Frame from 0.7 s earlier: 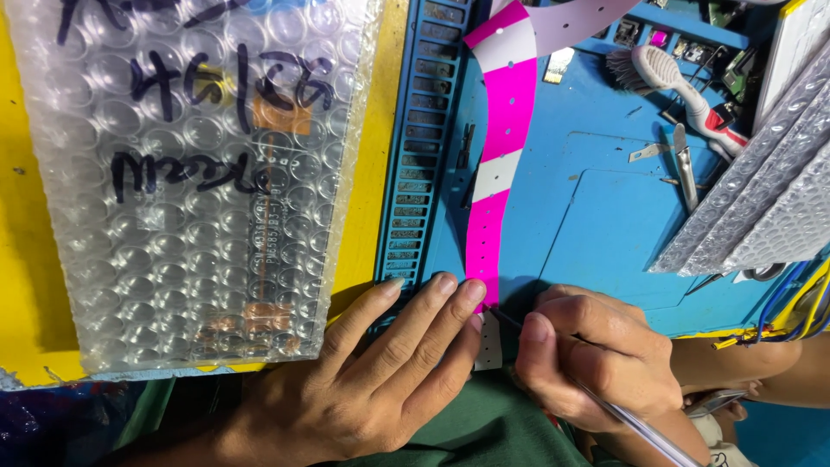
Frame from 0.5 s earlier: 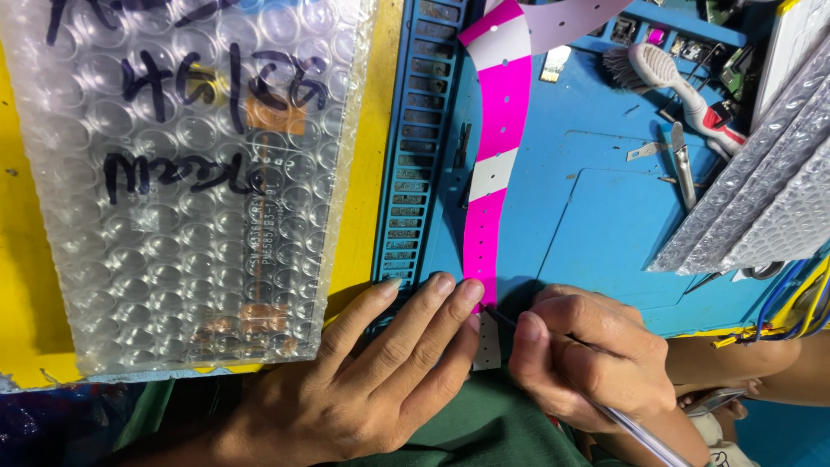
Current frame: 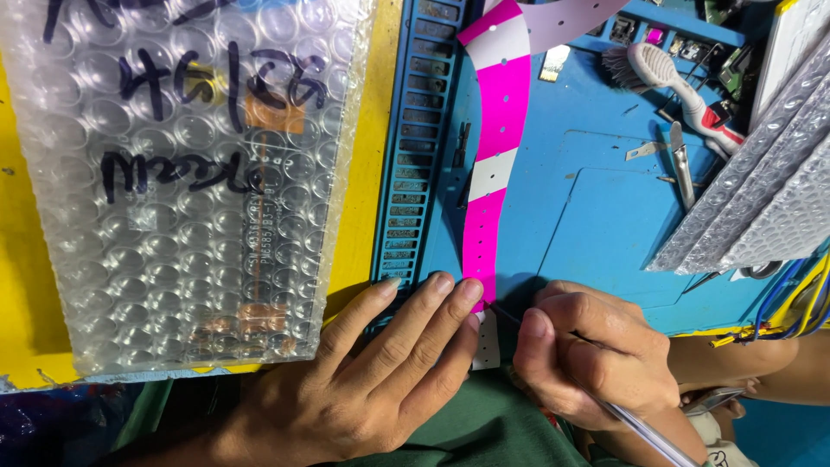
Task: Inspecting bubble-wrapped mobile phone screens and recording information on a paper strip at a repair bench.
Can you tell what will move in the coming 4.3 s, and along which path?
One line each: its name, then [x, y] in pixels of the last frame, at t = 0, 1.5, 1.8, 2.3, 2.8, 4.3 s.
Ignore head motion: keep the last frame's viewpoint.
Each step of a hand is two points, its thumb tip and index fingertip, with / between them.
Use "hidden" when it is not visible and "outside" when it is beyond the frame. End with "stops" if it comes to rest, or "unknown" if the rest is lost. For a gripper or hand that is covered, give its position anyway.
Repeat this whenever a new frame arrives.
clear ballpoint pen: [602, 400] [598, 362] [599, 369] [627, 402] outside [640, 388]
left hand: [467, 369]/[477, 317] [458, 415]/[456, 359] [474, 420]/[465, 374] [471, 436]/[469, 398] [476, 438]/[483, 395] [478, 450]/[475, 391]
right hand: [524, 317]/[583, 371] [537, 337]/[563, 330] [528, 341]/[559, 339] [535, 354]/[560, 354] [568, 423]/[618, 428] [545, 343]/[576, 351]

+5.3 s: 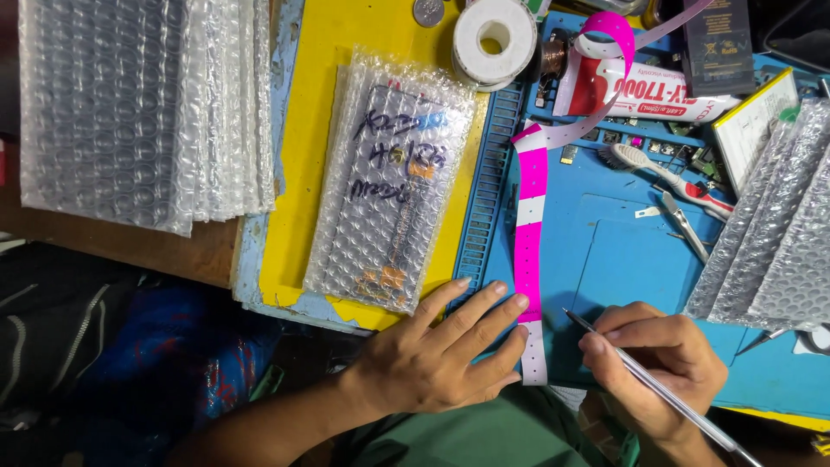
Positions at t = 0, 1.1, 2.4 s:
clear ballpoint pen: [661, 390] [651, 389] [639, 392]
left hand: [524, 371]/[524, 336] [525, 380]/[523, 340] [530, 347]/[526, 321]
right hand: [588, 342]/[615, 345] [584, 346]/[601, 338] [564, 335]/[593, 361]

